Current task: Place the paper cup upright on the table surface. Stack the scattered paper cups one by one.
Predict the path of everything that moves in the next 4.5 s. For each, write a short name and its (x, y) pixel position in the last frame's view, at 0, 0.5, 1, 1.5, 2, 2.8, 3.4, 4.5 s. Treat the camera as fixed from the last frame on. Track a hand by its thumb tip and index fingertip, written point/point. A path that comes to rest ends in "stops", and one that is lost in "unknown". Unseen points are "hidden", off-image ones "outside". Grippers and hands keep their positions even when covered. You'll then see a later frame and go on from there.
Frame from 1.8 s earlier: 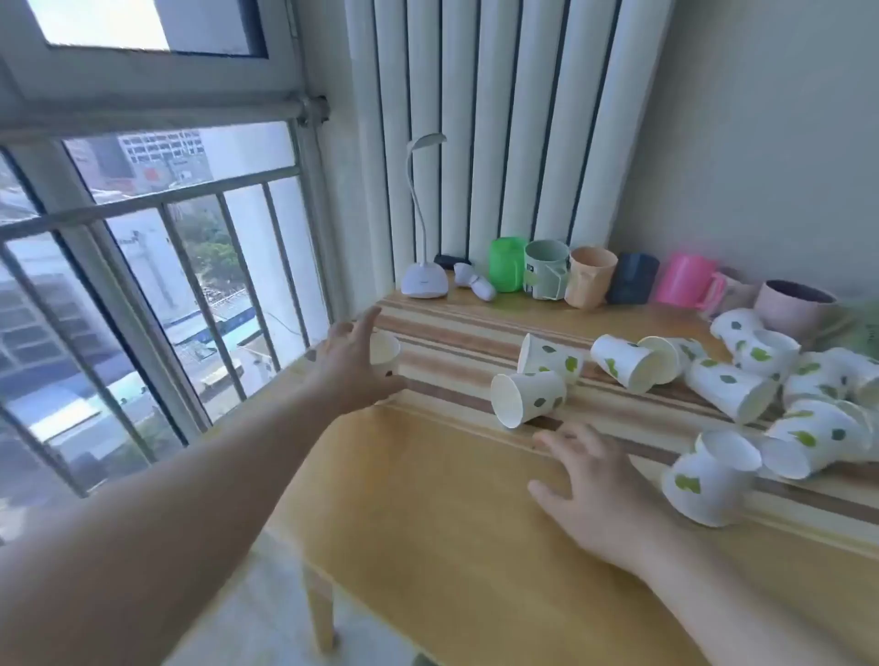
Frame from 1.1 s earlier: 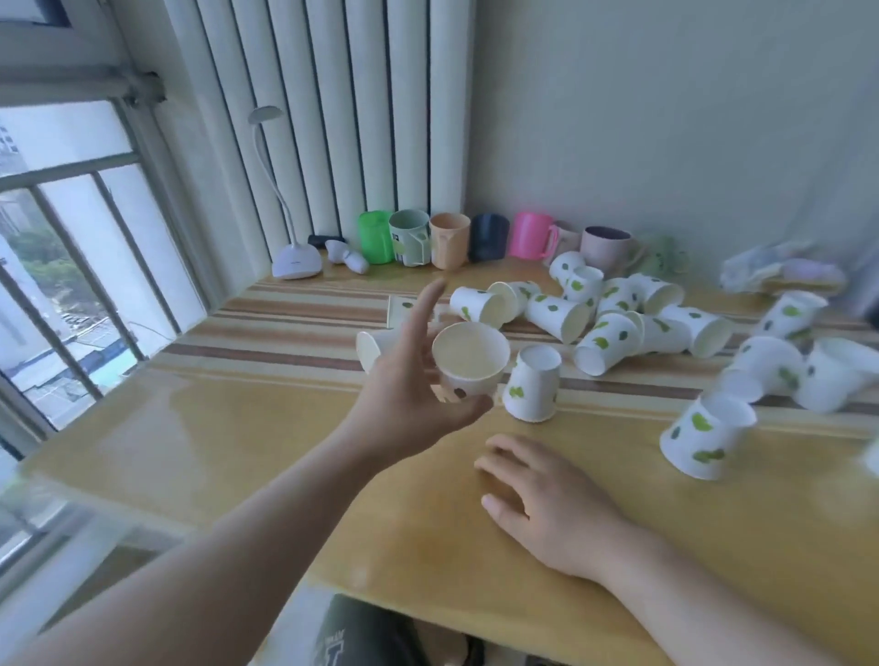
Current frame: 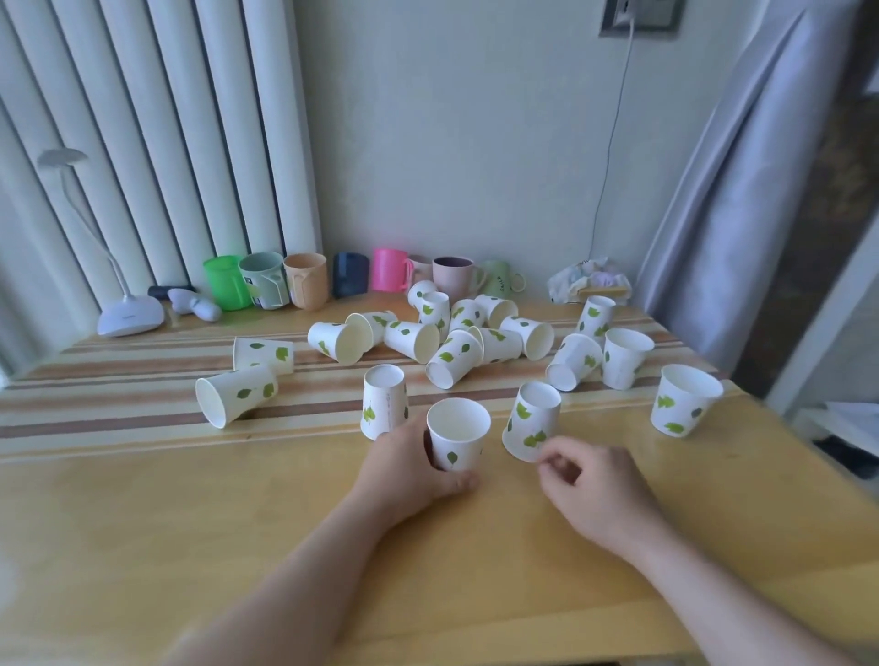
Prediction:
white paper cup with green leaves: (457, 434) (458, 430) (468, 424) (467, 439) (476, 443) (468, 438) (350, 439) (320, 438)
white paper cup with green leaves: (532, 420) (531, 402) (548, 357) (470, 405) hidden hidden hidden hidden
white paper cup with green leaves: (684, 400) (684, 400) (684, 400) (684, 400) (684, 399) (484, 379) (351, 399) hidden
white paper cup with green leaves: (385, 401) (385, 401) (385, 401) (385, 401) (385, 401) (385, 401) (385, 401) (390, 345)
left hand: (476, 482)/(455, 427) (473, 466)/(444, 436) (487, 464)/(454, 444) (493, 467)/(456, 440) (497, 473)/(465, 414) (489, 460)/(460, 419) (362, 467)/(345, 430) (334, 459)/(320, 418)
right hand: (545, 474)/(536, 478) (525, 424)/(544, 389) (511, 380)/(526, 347) (488, 452)/(500, 399) (654, 406)/(713, 386) (458, 407)/(476, 369) (462, 446)/(452, 385) (363, 365)/(378, 344)

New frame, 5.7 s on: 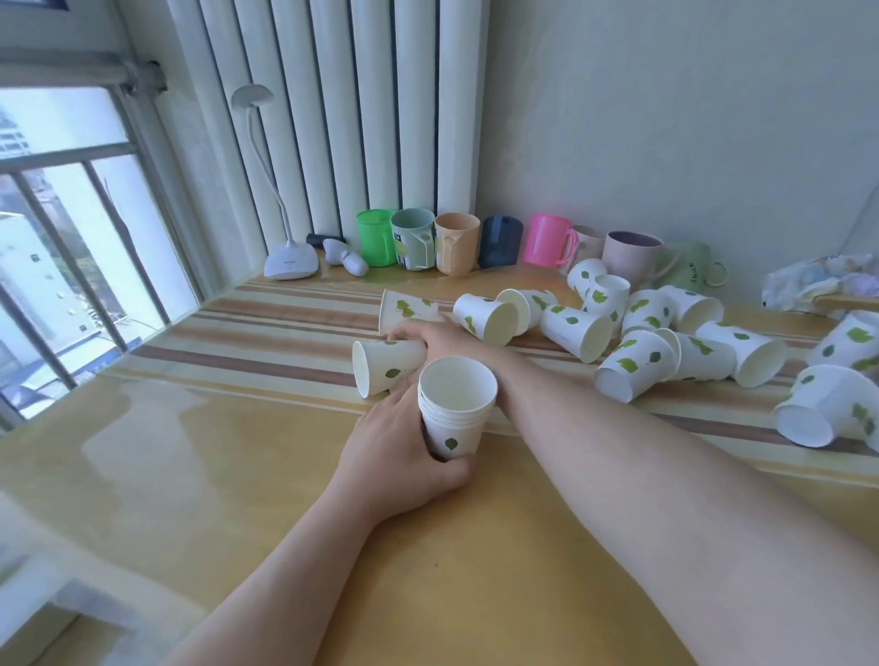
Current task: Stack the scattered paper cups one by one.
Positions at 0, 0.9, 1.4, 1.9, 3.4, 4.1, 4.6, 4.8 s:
white paper cup with green leaves: (453, 438) (458, 434) (510, 394) (542, 405) (553, 410) (553, 411) (562, 421) (575, 432)
white paper cup with green leaves: (387, 365) (475, 351) (510, 345) hidden hidden hidden hidden hidden
white paper cup with green leaves: (636, 365) (636, 365) (636, 365) (639, 360) (562, 355) hidden hidden hidden
white paper cup with green leaves: (702, 358) (702, 358) (702, 358) (702, 358) (679, 352) (620, 300) (574, 355) hidden
left hand: (467, 453)/(453, 385) (481, 457)/(452, 430) (534, 425)/(511, 415) (554, 423)/(522, 408) (568, 430)/(535, 409) (572, 432)/(535, 417) (581, 444)/(542, 420) (592, 456)/(549, 432)
right hand: (402, 384)/(386, 341) (438, 390)/(469, 332) (647, 408)/(663, 384) (619, 348)/(696, 343) (716, 385)/(692, 311) (609, 306)/(613, 286) (702, 409)/(696, 359) (838, 403)/(854, 403)

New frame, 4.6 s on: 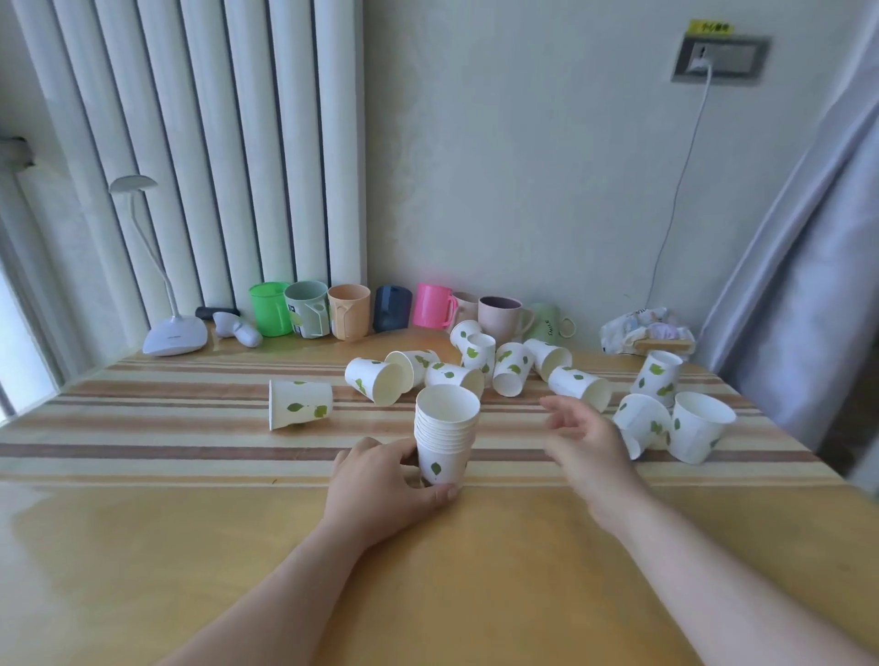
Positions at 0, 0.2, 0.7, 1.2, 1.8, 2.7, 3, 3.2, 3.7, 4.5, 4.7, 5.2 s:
white paper cup with green leaves: (442, 467) (453, 475) (454, 474) (448, 473) (449, 473) (449, 473) (450, 476) (450, 472) (452, 452) (474, 444) stops
white paper cup with green leaves: (640, 423) (637, 429) (621, 415) (484, 365) (453, 408) hidden hidden hidden hidden hidden hidden hidden
white paper cup with green leaves: (698, 426) (698, 426) (698, 426) (698, 426) (698, 426) (553, 385) (470, 376) (458, 405) hidden hidden hidden hidden
white paper cup with green leaves: (581, 387) (581, 387) (581, 387) (581, 387) (581, 387) (581, 387) (581, 387) (581, 387) (581, 387) (578, 387) (565, 389) (563, 386)
left hand: (457, 485)/(428, 468) (465, 494)/(433, 478) (470, 491)/(437, 472) (467, 488)/(438, 464) (466, 492)/(440, 464) (464, 492)/(440, 468) (464, 493)/(440, 464) (461, 492)/(441, 465) (464, 483)/(450, 455) (484, 458)/(464, 442) stops
right hand: (546, 440)/(538, 401) (641, 424)/(653, 423) (603, 425)/(644, 422) (452, 393)/(466, 366) (553, 465)/(567, 425) (543, 396)/(542, 383) (458, 398)/(461, 369) (464, 444)/(480, 386) (587, 436)/(608, 408) (577, 410)/(595, 390) (558, 408)/(601, 371) (553, 406)/(558, 375)

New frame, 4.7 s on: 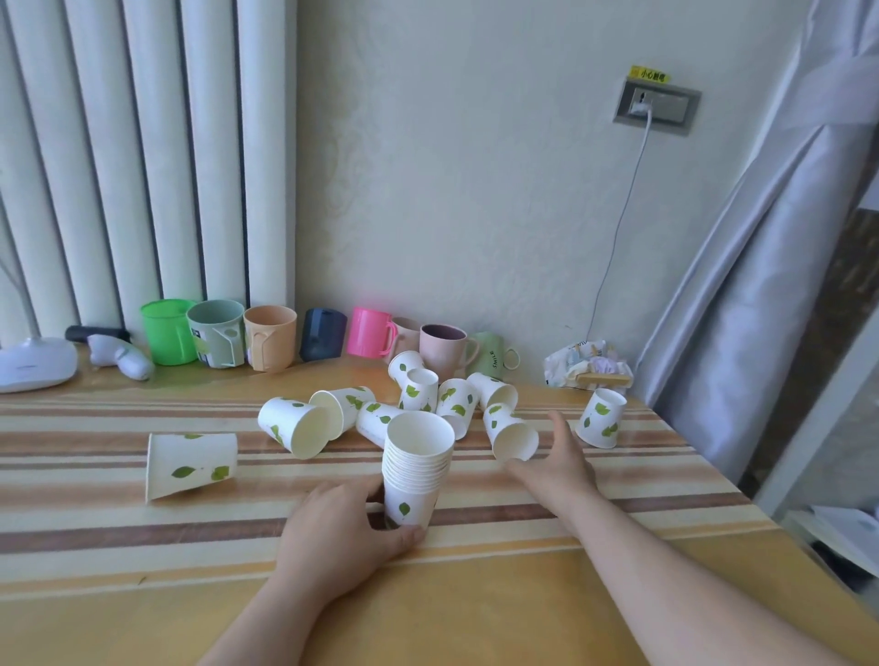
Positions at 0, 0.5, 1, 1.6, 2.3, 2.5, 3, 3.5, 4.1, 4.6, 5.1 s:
white paper cup with green leaves: (411, 507) (409, 506) (408, 507) (410, 508) (413, 508) (414, 508) (414, 505) (372, 509) (369, 514) (338, 524) (307, 511)
white paper cup with green leaves: (510, 431) (507, 428) (492, 464) (439, 396) (420, 433) hidden hidden hidden hidden hidden hidden
white paper cup with green leaves: (600, 417) (600, 417) (600, 417) (600, 417) (600, 415) (596, 413) (619, 453) (430, 376) (378, 431) hidden hidden
white paper cup with green leaves: (378, 422) (378, 422) (378, 422) (378, 422) (378, 422) (378, 422) (378, 422) hidden hidden (398, 429) (398, 383)
left hand: (420, 527)/(397, 501) (419, 528)/(396, 501) (419, 529)/(398, 500) (419, 528)/(396, 499) (425, 527)/(396, 509) (427, 527)/(397, 506) (426, 530)/(401, 507) (393, 535)/(362, 501) (386, 532)/(370, 499) (356, 546)/(350, 502) (331, 528)/(300, 514)
right hand: (502, 456)/(546, 411) (497, 452)/(502, 415) (478, 480)/(489, 410) (419, 431)/(425, 387) (592, 429)/(619, 391) (576, 417)/(590, 391) (611, 485)/(627, 473) (400, 408)/(413, 363) (442, 405)/(428, 412) (386, 454)/(417, 415) (409, 377)/(409, 371)

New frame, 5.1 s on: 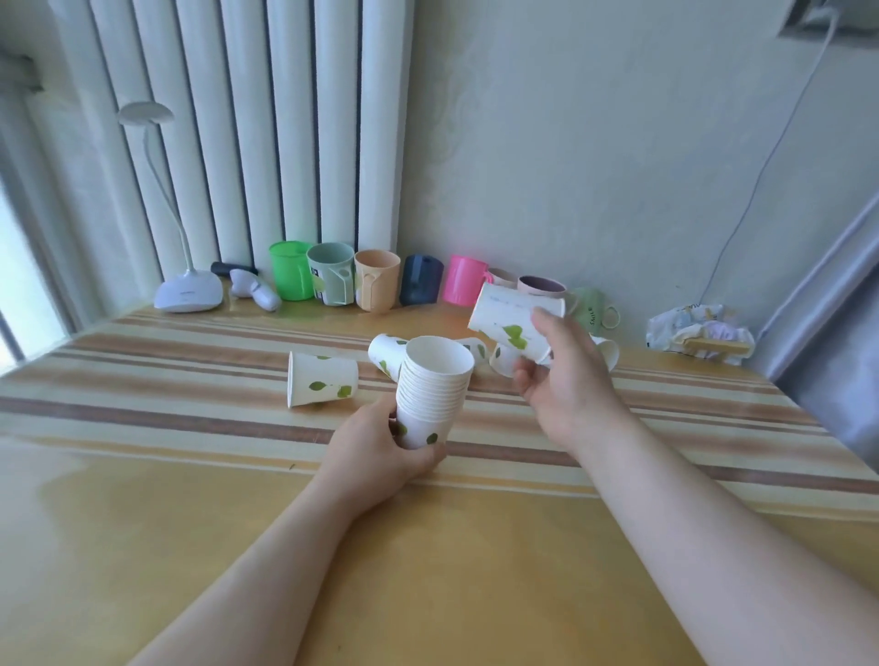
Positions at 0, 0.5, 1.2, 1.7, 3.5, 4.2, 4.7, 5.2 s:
white paper cup with green leaves: (422, 431) (422, 432) (426, 432) (424, 430) (392, 465) (412, 438) (414, 442) (408, 425)
white paper cup with green leaves: (323, 379) (323, 379) (323, 379) (323, 379) (386, 318) (558, 415) (468, 288) (427, 335)
white paper cup with green leaves: (515, 321) (454, 342) (452, 353) hidden hidden hidden hidden hidden
white paper cup with green leaves: (474, 353) (474, 353) (474, 353) (505, 392) (396, 366) hidden hidden hidden
left hand: (442, 448)/(416, 433) (446, 449)/(419, 430) (450, 448)/(426, 424) (450, 447)/(426, 424) (390, 490)/(399, 442) (430, 463)/(411, 420) (436, 468)/(416, 419) (424, 441)/(402, 406)
right hand: (525, 316)/(525, 311) (454, 335)/(470, 286) (535, 398)/(484, 350) (497, 412)/(511, 374) (396, 368)/(392, 352) (531, 451)/(555, 420) (444, 321)/(455, 295) (468, 420)/(456, 363)

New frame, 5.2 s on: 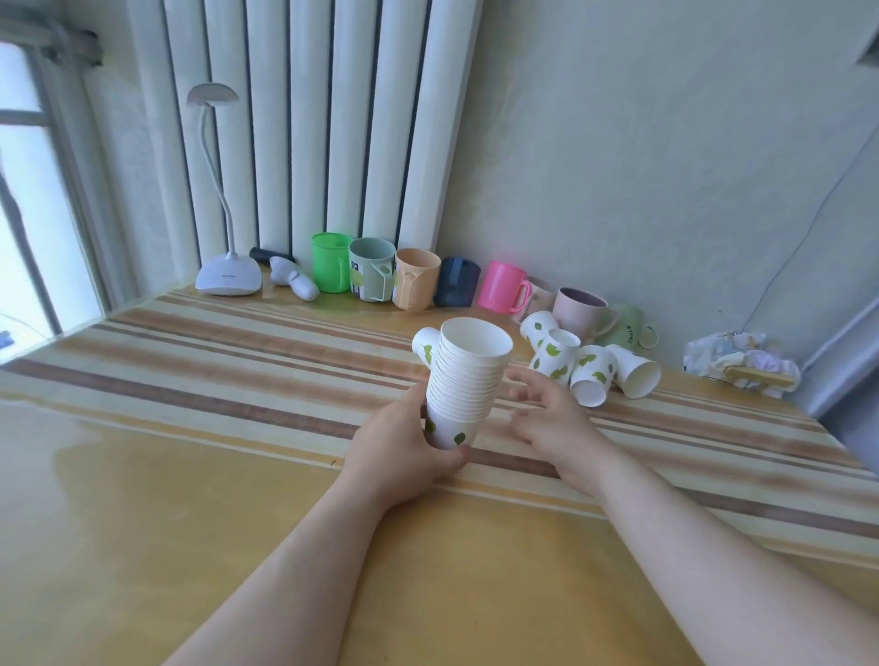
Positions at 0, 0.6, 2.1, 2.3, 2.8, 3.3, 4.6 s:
white paper cup with green leaves: (452, 431) (447, 428) (477, 442) stops
white paper cup with green leaves: (426, 346) hidden (531, 327) (506, 328) hidden hidden hidden
white paper cup with green leaves: (592, 375) (592, 375) (592, 375) (592, 375) (594, 369) (617, 387) (502, 342)
left hand: (469, 449)/(446, 411) (465, 441)/(437, 408) (492, 460)/(464, 431) stops
right hand: (511, 431)/(500, 371) (468, 357)/(476, 345) (543, 333)/(548, 292) (495, 351)/(525, 283) (566, 382)/(593, 354) (598, 412)/(631, 402) (581, 401)/(592, 361)

